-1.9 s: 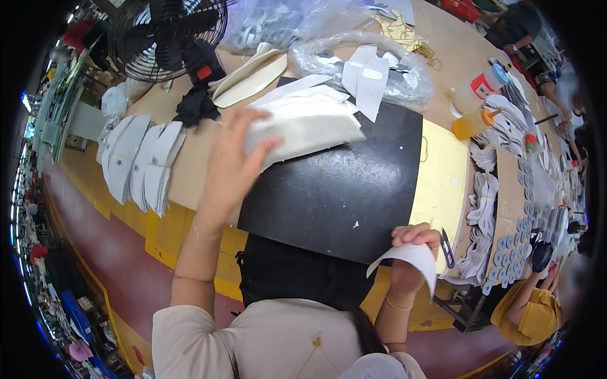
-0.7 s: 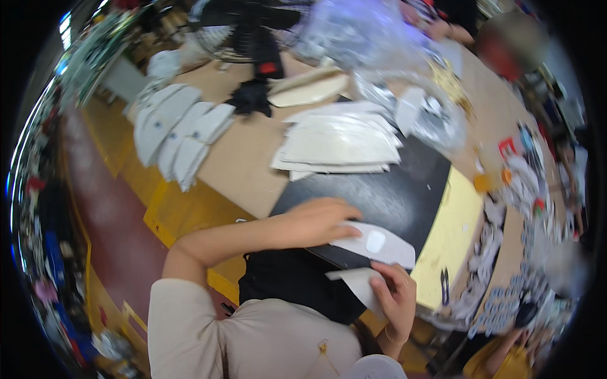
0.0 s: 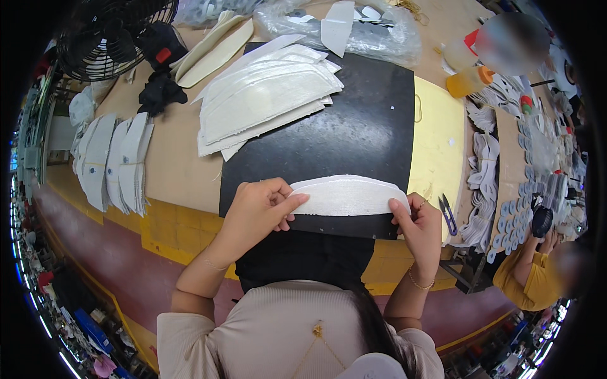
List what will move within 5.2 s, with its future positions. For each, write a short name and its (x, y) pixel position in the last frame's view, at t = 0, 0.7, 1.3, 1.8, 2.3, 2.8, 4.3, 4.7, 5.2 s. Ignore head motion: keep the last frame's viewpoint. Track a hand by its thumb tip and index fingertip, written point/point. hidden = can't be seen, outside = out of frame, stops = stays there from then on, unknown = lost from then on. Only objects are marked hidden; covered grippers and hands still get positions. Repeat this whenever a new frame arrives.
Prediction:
white curved fabric piece: (347, 198) (344, 197) (343, 197) (344, 198) (355, 195) (358, 184) (251, 80) stops
white curved fabric piece: hidden hidden hidden hidden hidden hidden (395, 148) (397, 161) (362, 165)
left hand: (305, 198)/(295, 204) (303, 195)/(288, 205) (298, 196)/(282, 198) (316, 232)/(314, 185) (342, 218)/(341, 189) (338, 200)/(339, 183) (354, 184)/(381, 145) (349, 180)/(401, 153) (346, 189)/(405, 191)
right hand: (391, 201)/(395, 213) (387, 198)/(398, 212) (385, 201)/(399, 200) (343, 229)/(356, 183) (399, 203)/(418, 167) (400, 198)/(405, 181) (399, 166)/(425, 144) (387, 181)/(405, 174) (393, 216)/(398, 211)

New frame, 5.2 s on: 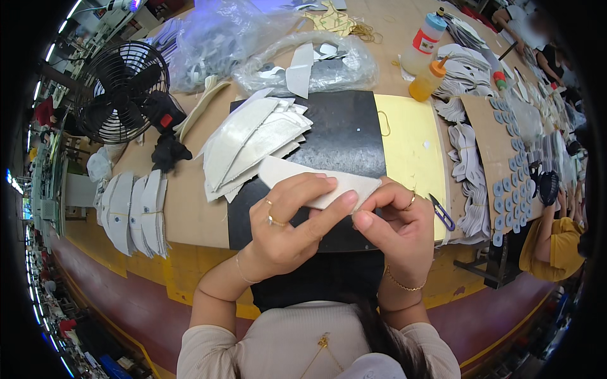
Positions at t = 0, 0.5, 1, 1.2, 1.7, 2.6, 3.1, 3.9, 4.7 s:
white curved fabric piece: (318, 182) (345, 204) (338, 220) (314, 195) (229, 161) (333, 198) (326, 202) (326, 205) (320, 281)
cream curved fabric piece: hidden hidden hidden hidden hidden (339, 213) (329, 225) (211, 121) (211, 121)
white curved panel with small patch: (300, 69) (300, 69) (300, 69) (300, 69) (300, 69) (300, 69) (300, 69) (304, 71) (351, 190)
clear plastic backing film: hidden hidden (372, 223) (393, 213) (498, 243) hidden hidden hidden hidden
left hand: (316, 205)/(354, 193) (337, 226)/(338, 210) (310, 226)/(308, 212) (244, 184)/(251, 178) (147, 191)/(163, 165) (301, 213)/(297, 196) (283, 219)/(279, 211) (302, 84)/(283, 83) (320, 191)/(323, 175)
right hand: (351, 217)/(356, 212) (340, 230)/(348, 225) (377, 223)/(387, 233) (437, 216)/(437, 225) (504, 261)/(501, 264) (468, 255)/(471, 257) (356, 212)/(365, 185) (359, 201)/(358, 198) (345, 272)/(341, 262)

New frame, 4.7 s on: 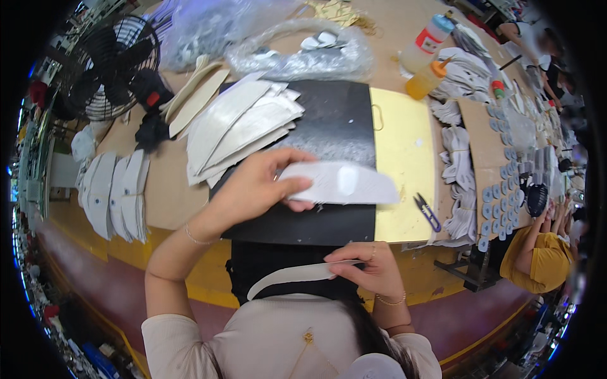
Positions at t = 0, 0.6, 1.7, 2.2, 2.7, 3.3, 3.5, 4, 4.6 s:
white curved fabric piece: (303, 274) (312, 225) (316, 207) (315, 207) (315, 207) (315, 208) (315, 206) (343, 188) (337, 191)
white curved panel with small patch: (341, 183) (319, 198) (319, 198) (319, 198) hidden hidden hidden hidden hidden
left hand: (311, 181)/(314, 165) (273, 221)/(274, 219) (275, 211)/(266, 192) (275, 211)/(267, 191) (268, 212)/(262, 189) (289, 241)/(274, 198) (293, 239)/(274, 197) (273, 242)/(248, 202) (302, 199)/(292, 179)
right hand: (330, 267)/(326, 256) (360, 220)/(359, 214) (361, 203)/(369, 207) (361, 202)/(368, 206) (363, 204)/(379, 190) (332, 244)/(339, 195) (358, 222)/(388, 176) (355, 225)/(381, 177) (313, 235)/(329, 186)

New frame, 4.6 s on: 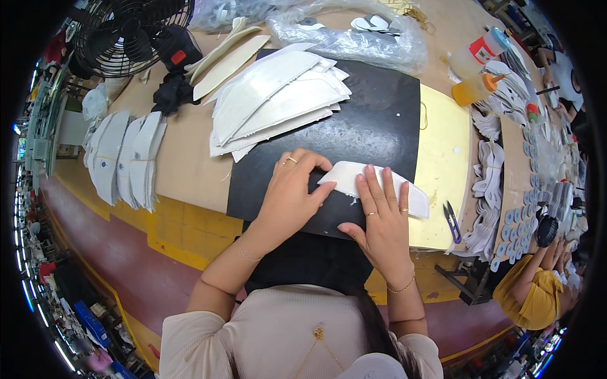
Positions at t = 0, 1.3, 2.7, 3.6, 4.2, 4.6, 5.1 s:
white curved fabric piece: (260, 85) (260, 85) (260, 85) (320, 134) (339, 139) (330, 152) (333, 218)
white curved fabric piece: (370, 185) (363, 195) (322, 188) (314, 178) stops
clear plastic backing film: hidden hidden (445, 206) (351, 212) (354, 210) (355, 205) hidden
left hand: (331, 187)/(324, 165) (313, 219)/(317, 208) (274, 186)/(278, 181) (303, 197)/(305, 179) (312, 207)/(314, 189) (304, 207)/(308, 197) (284, 216)/(288, 206)
right hand: (337, 228)/(362, 178) (330, 226)/(336, 226) (461, 206)/(467, 201) (318, 202)/(321, 191) (318, 205)/(325, 202) (318, 206)/(335, 208) (362, 225)/(393, 223)

